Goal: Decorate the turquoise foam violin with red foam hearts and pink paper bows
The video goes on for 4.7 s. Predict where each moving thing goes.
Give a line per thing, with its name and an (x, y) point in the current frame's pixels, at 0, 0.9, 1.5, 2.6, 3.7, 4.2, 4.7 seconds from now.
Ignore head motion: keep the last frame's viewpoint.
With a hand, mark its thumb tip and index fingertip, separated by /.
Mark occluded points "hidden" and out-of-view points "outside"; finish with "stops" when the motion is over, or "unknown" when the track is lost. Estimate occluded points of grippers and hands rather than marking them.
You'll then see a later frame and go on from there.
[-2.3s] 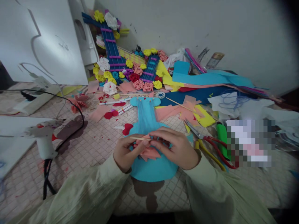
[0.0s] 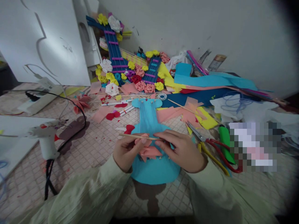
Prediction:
pink folded paper bow: (149, 149) (151, 152) stops
short wooden stick: (139, 137) (146, 138) stops
left hand: (146, 141)/(149, 138) (153, 152)/(158, 144) (151, 147)/(156, 146) (151, 145)/(155, 145) (149, 147)/(152, 149) (153, 150)/(160, 152) (152, 148)/(156, 155)

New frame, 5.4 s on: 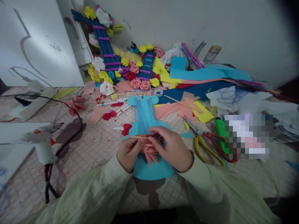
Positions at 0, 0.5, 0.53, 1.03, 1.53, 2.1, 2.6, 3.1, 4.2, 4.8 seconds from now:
pink folded paper bow: (149, 150) (147, 146) (147, 146) (141, 143) (142, 143) (145, 140) (149, 139) (150, 138) (151, 142) (151, 142)
short wooden stick: (142, 137) (142, 134) (141, 133) (137, 132) (135, 131) (140, 131) (147, 129) (148, 128) (148, 133) (147, 133)
white hot glue gun: (42, 142) (42, 142) (42, 142) (42, 142) (42, 142) (42, 142) (41, 144) hidden (132, 167) (132, 173)
left hand: (146, 139)/(152, 141) (147, 141)/(148, 137) (146, 141)/(147, 137) (143, 139)/(145, 135) (137, 133)/(142, 133) (144, 138)/(145, 135) (31, 167)/(11, 183) unknown
right hand: (151, 138)/(147, 135) (148, 135)/(144, 135) (148, 135)/(144, 135) (145, 135)/(143, 135) (143, 133)/(142, 135) (150, 133)/(148, 137) (155, 131)/(152, 135) (156, 131)/(153, 133) (153, 134)/(150, 138) (153, 134)/(150, 139)

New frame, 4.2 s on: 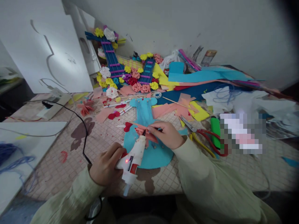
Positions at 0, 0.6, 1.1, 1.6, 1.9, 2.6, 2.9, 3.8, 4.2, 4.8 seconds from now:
white hot glue gun: (133, 161) (132, 165) (127, 176) (136, 167) (136, 168) (135, 166) (133, 166) (130, 164) (111, 153) (55, 135)
left hand: (121, 159)/(127, 154) (119, 165)/(124, 160) (114, 172)/(120, 166) (116, 169)/(126, 161) (116, 170)/(126, 163) (117, 167)/(124, 165) (115, 167)/(122, 165) (114, 165)/(120, 165) (110, 157)/(109, 156) (65, 137)/(63, 145)

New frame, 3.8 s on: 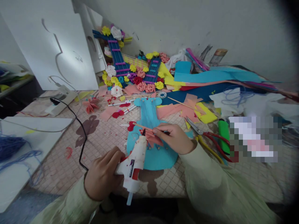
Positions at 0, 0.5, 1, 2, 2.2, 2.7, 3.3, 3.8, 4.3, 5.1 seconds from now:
pink folded paper bow: (152, 138) (150, 136) (151, 136) (151, 139) (153, 138) (152, 132) (149, 131) (150, 132) (149, 132) (146, 131)
short wooden stick: (147, 128) (147, 126) (148, 127) (150, 129) (152, 127) (151, 124) (147, 126) (147, 128) (147, 128) (139, 133)
white hot glue gun: (133, 164) (114, 152) (61, 131) (64, 133) stops
left hand: (117, 164)/(123, 164) (113, 156)/(113, 155) (71, 134)/(68, 141) unknown
right hand: (154, 130)/(152, 137) (155, 128)/(155, 136) (155, 129)/(153, 134) (156, 130)/(157, 140) (158, 130)/(160, 139) (159, 127)/(159, 135) (156, 129)/(152, 130) (156, 131)/(153, 131) (156, 132)/(154, 133) (153, 132)/(151, 132)

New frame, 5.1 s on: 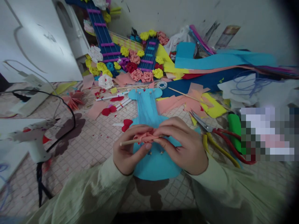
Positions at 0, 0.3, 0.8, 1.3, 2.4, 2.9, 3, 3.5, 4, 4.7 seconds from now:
pink folded paper bow: (146, 137) (144, 139) (146, 137) (146, 140) (142, 136) (138, 135) (138, 134) (137, 134) (129, 128) (135, 126)
short wooden stick: (136, 141) (133, 149) (143, 132) (144, 127) (147, 127) (147, 128) (147, 127) (148, 130) (147, 128) (178, 108)
left hand: (150, 146)/(150, 130) (150, 149)/(149, 138) (152, 144)/(153, 133) (149, 136)/(151, 131) (141, 130)/(144, 127) (134, 127)/(137, 123) (133, 127)/(136, 124) (132, 126)/(136, 122) (121, 120)/(126, 118) (129, 123)/(131, 116)
right hand: (157, 138)/(154, 138) (156, 143)/(150, 144) (154, 137)/(154, 138) (154, 136)/(151, 130) (156, 133)/(152, 131) (155, 133)/(154, 133) (155, 134)/(153, 133) (153, 134)/(153, 136) (155, 133)/(153, 133) (189, 112)/(187, 107)

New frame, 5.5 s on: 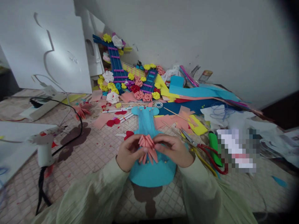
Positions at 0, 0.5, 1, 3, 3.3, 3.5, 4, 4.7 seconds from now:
pink folded paper bow: (148, 147) (147, 148) (148, 148) (146, 137) (146, 138) (147, 138) (149, 138) (158, 133)
left hand: (148, 149)/(146, 138) (149, 147)/(147, 139) (151, 153)/(148, 140) (145, 145)/(143, 135) (146, 145)/(144, 135) (147, 145)/(144, 135) (148, 145)/(146, 133) (150, 137)/(155, 132)

